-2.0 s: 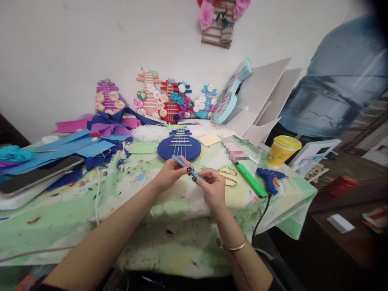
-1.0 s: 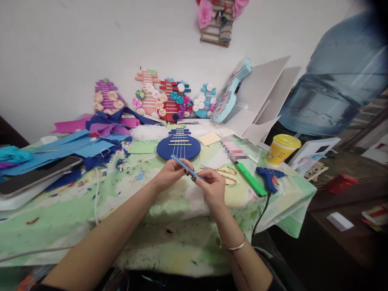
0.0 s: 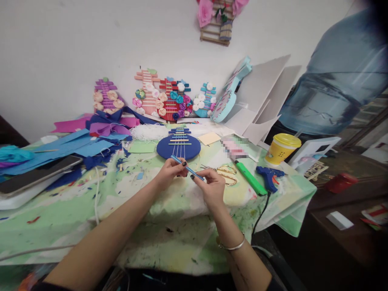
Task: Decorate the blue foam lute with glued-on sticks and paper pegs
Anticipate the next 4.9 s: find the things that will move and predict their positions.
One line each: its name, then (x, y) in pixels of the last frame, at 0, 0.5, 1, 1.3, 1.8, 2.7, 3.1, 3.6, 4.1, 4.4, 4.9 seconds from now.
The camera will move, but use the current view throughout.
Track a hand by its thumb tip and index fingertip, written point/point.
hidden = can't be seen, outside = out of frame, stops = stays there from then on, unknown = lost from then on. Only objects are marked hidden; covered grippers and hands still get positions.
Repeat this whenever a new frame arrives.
light blue paper-wrapped stick: (187, 168) (185, 170) (185, 172) (186, 173) (186, 174) (187, 173) (187, 173) (187, 172) (187, 174) (188, 175) (188, 177)
left hand: (187, 163)/(187, 168) (188, 168)/(187, 176) (187, 170)/(186, 177) (188, 171)/(187, 177) (188, 171)/(187, 178) (187, 171)/(187, 178) (188, 171)/(186, 178) (187, 170)/(186, 176) (190, 171)/(187, 177) (192, 174)/(187, 180) (193, 176)/(187, 182)
right hand: (195, 176)/(196, 175) (194, 177)/(194, 176) (194, 177)/(195, 176) (192, 180)/(191, 176) (194, 180)/(191, 177) (194, 178)/(193, 177) (194, 178)/(194, 177) (194, 178)/(195, 177) (195, 173)/(189, 182) (194, 175)/(189, 184) (193, 179)/(190, 189)

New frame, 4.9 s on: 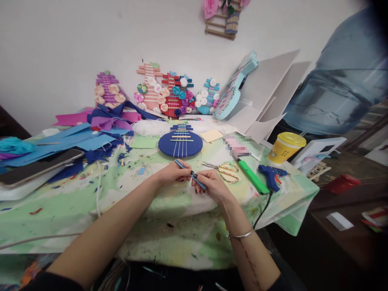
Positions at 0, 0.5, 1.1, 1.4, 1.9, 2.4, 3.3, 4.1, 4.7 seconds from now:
light blue paper-wrapped stick: (190, 174) (191, 176) (190, 174) (190, 172) (190, 172) (192, 172) (194, 167) (188, 163) (191, 160)
left hand: (195, 173)/(189, 178) (195, 175)/(189, 180) (194, 171)/(189, 177) (193, 168)/(188, 174) (193, 169)/(187, 176) (193, 166)/(187, 173) (189, 156)/(191, 157) (186, 153)/(185, 156) (188, 156)/(189, 149)
right hand: (195, 175)/(192, 185) (195, 178)/(192, 187) (196, 177)/(189, 183) (197, 175)/(189, 178) (196, 176)/(188, 179) (197, 175)/(190, 179) (199, 171)/(192, 174) (194, 176)/(189, 177) (192, 176)/(192, 178)

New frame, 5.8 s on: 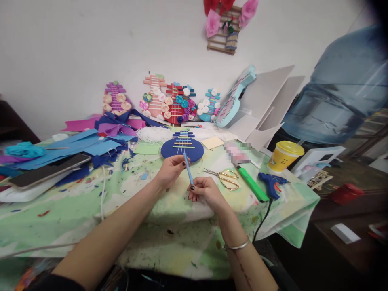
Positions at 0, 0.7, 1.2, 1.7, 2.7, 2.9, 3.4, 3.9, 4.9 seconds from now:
blue hot glue gun: (272, 182) (272, 182) (272, 182) (272, 182) (281, 181) (261, 176) (224, 182) (229, 182) (222, 193)
left hand: (188, 163)/(188, 160) (189, 169)/(189, 167) (190, 164)/(191, 161) (193, 168)/(195, 168) (192, 171)/(196, 170) (190, 171)/(195, 171) (187, 170)/(192, 171) (186, 167)/(189, 167) (189, 177)/(193, 179)
right hand: (189, 188)/(190, 191) (187, 188)/(189, 191) (189, 185)/(191, 188) (204, 181)/(205, 176) (281, 193)/(284, 188) (251, 192)/(253, 185) (221, 193)/(215, 193) (228, 194)/(222, 195) (224, 206)/(218, 208)

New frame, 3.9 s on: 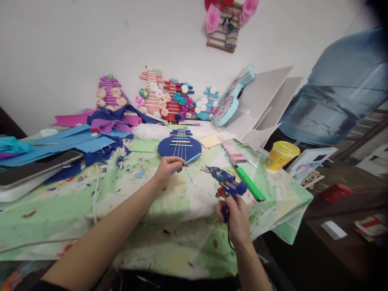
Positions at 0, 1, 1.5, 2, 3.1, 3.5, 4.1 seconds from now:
light blue paper-wrapped stick: (186, 163) (190, 175) stops
blue hot glue gun: (228, 181) (221, 192) (228, 188) (234, 193) (222, 190) (223, 191) (227, 188)
left hand: (183, 166)/(187, 165) (187, 176)/(191, 178) (188, 177)/(190, 179) (191, 173)/(193, 175) stops
right hand: (227, 193)/(221, 194) (222, 205)/(216, 208) (229, 200)/(222, 202) (230, 204)/(224, 208) (218, 201)/(220, 217) (219, 201)/(219, 215) (222, 199)/(223, 215)

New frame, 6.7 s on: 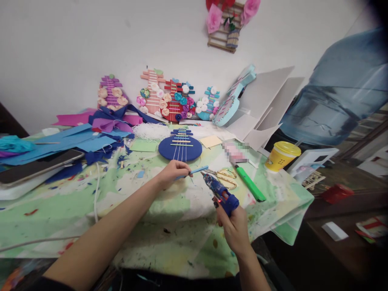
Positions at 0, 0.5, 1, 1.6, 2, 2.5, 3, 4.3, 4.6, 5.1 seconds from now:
light blue paper-wrapped stick: (192, 172) (189, 169) (192, 169) (190, 169) (191, 172) (192, 172) (193, 173) (194, 170) (193, 168) (190, 162)
blue hot glue gun: (221, 192) (272, 176) (265, 178) (265, 178) (265, 178) (265, 178) (265, 178) (265, 178) (265, 178) (262, 176)
left hand: (189, 173)/(192, 174) (188, 170)/(191, 172) (188, 172)/(191, 173) (189, 169)/(191, 172) (191, 173)/(193, 174) (192, 174)/(193, 175) (194, 174)/(195, 175) (195, 179)/(196, 164) (189, 171)/(192, 172) (185, 168)/(189, 162)
right hand: (218, 204)/(216, 204) (273, 186)/(273, 178) (222, 174)/(221, 168) (199, 164)/(199, 162) (200, 166)/(201, 164) (203, 163)/(201, 162) (201, 165)/(201, 162) (198, 168)/(199, 165) (199, 168)/(201, 164) (267, 182)/(266, 172)

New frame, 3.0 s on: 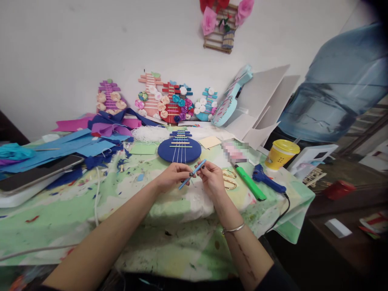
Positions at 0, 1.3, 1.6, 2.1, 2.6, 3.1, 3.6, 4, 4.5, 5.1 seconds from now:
light blue paper-wrapped stick: (192, 175) (194, 171) (192, 169) (190, 163) (189, 173) (190, 174) (190, 174) (190, 174) (190, 174) (189, 169)
blue hot glue gun: (264, 177) (264, 177) (264, 177) (262, 175) (269, 171) (233, 154) (209, 144) (208, 145) (210, 151) (210, 146)
left hand: (193, 175)/(194, 176) (195, 180)/(195, 165) (188, 173)/(192, 173) (184, 169)/(189, 163) (186, 174)/(189, 172) (181, 163)/(179, 168) (170, 153)/(163, 149) (161, 151)/(156, 147) (187, 177)/(184, 174) (181, 173)/(182, 178)
right hand: (200, 166)/(200, 163) (197, 169)/(198, 166) (198, 169)/(200, 165) (267, 181)/(266, 171) (272, 180)/(272, 173) (226, 164)/(226, 165) (209, 154)/(209, 147) (212, 150)/(215, 146) (211, 154)/(218, 152) (210, 148)/(216, 151)

